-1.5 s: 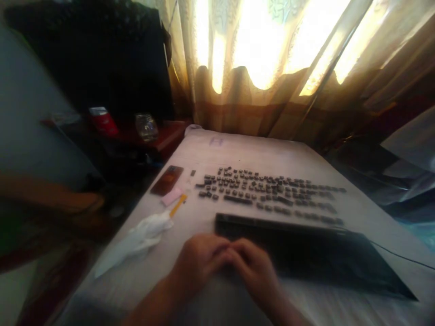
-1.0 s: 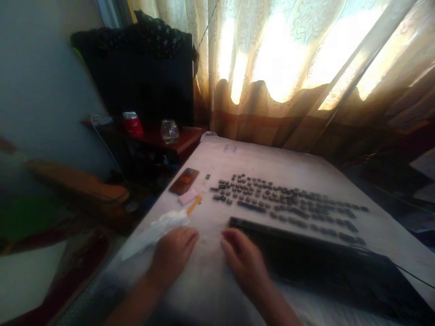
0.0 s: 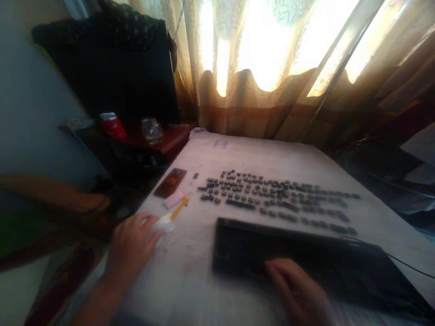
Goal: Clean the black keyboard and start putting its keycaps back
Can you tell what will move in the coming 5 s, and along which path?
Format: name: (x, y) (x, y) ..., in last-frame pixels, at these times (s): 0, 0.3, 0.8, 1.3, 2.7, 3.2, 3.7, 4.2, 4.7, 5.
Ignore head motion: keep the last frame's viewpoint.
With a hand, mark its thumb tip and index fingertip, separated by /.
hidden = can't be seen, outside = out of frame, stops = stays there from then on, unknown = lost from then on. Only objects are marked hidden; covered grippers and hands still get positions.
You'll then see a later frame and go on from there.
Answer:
small white tissue wad: (164, 224) (168, 222) (205, 225) (270, 249) (231, 228) (229, 230) (229, 231) (250, 237) (266, 240) (263, 240)
left hand: (159, 228)/(160, 221) (163, 223)/(163, 219) (203, 225)/(199, 225) (217, 219)/(220, 215) (182, 227)/(181, 228) (220, 255)/(221, 222) (219, 258)/(220, 222) (220, 255)/(221, 223) (219, 248)/(220, 222) (216, 240)/(220, 223)
right hand: (270, 273)/(264, 272) (267, 275)/(261, 275) (246, 273)/(242, 252) (274, 255)/(267, 237) (234, 229)/(226, 224) (229, 240)/(225, 235) (228, 239)/(225, 235) (257, 243)/(245, 238) (277, 247)/(262, 241) (275, 246)/(262, 240)

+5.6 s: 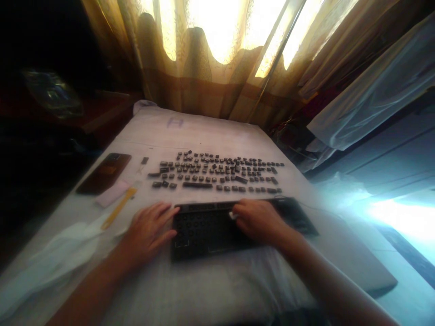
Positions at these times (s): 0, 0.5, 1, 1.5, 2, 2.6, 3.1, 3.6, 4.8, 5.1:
small white tissue wad: (233, 215) (233, 214) (237, 214) (239, 213) (253, 212) (261, 211) (262, 209) (265, 209) (256, 209) (254, 208)
right hand: (240, 216)/(238, 217) (236, 214)/(231, 214) (240, 212)/(238, 214) (241, 212)/(239, 214) (256, 211)/(254, 213) (264, 211)/(263, 213) (267, 208)/(265, 210) (269, 208)/(267, 210) (261, 211)/(256, 212) (258, 210)/(253, 210)

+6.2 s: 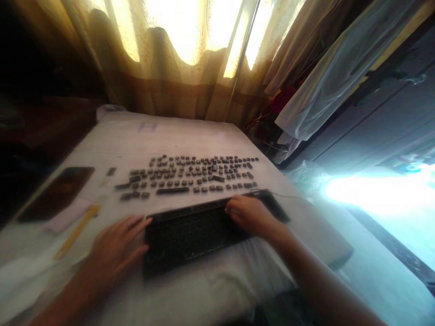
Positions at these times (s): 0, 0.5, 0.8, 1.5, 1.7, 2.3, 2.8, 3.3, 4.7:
small white tissue wad: (228, 210) (171, 235) (173, 235) (178, 236) (188, 232) (223, 221) (236, 216) (220, 219) (240, 224)
left hand: (142, 246)/(148, 220) (147, 260)/(146, 220) (149, 262)/(147, 222) (150, 258)/(148, 219) (149, 258)/(148, 220) (147, 256)/(147, 219) (144, 253)/(146, 219) (142, 246)/(147, 218) (141, 246)/(146, 219)
right hand: (232, 213)/(226, 213) (175, 237)/(172, 239) (151, 245)/(154, 246) (180, 232)/(182, 237) (191, 228)/(193, 235) (228, 220)/(223, 222) (241, 215)/(236, 216) (225, 219)/(221, 220) (245, 222)/(240, 224)

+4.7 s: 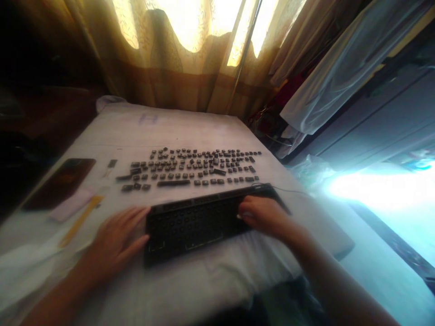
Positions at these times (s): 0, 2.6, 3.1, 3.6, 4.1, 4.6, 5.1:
small white tissue wad: (240, 216) (268, 204) (270, 204) (267, 200) (265, 199) (211, 210) (162, 228)
right hand: (246, 214)/(240, 216) (276, 210)/(267, 208) (276, 207)/(268, 206) (274, 203)/(267, 203) (272, 203)/(265, 202) (217, 208)/(214, 206) (162, 218)/(158, 207)

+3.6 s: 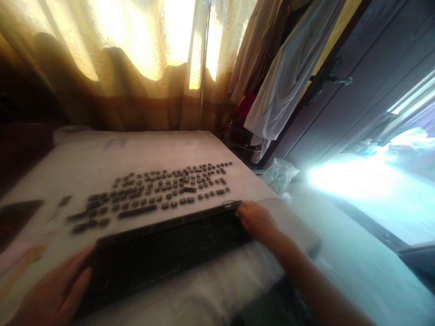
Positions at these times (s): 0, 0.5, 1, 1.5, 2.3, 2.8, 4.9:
small white tissue wad: (238, 213) (236, 212) (173, 239) (109, 276) outside hidden hidden
black keyboard: (179, 247) (179, 248) (183, 250) (183, 250) (183, 250) (183, 250) (196, 241)
small brush with dark head: (61, 206) (61, 206) (61, 206) (61, 206) (61, 206) (61, 206) (56, 192)
right hand: (244, 215)/(239, 216) (242, 215)/(236, 215) (176, 236)/(177, 233) (107, 264)/(109, 250) (148, 282)/(142, 281) (167, 254)/(166, 250) (246, 205)/(242, 206)

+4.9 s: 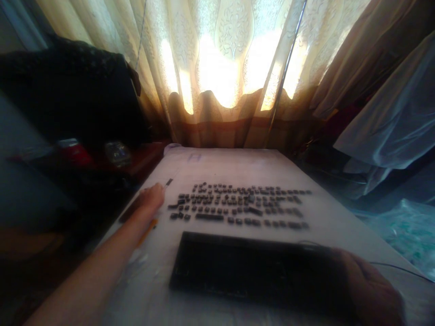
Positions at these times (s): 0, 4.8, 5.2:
black keyboard: (262, 269) (249, 257) (253, 261)
right hand: (344, 256)/(334, 254) (335, 251)/(337, 253) (339, 248)/(334, 249)

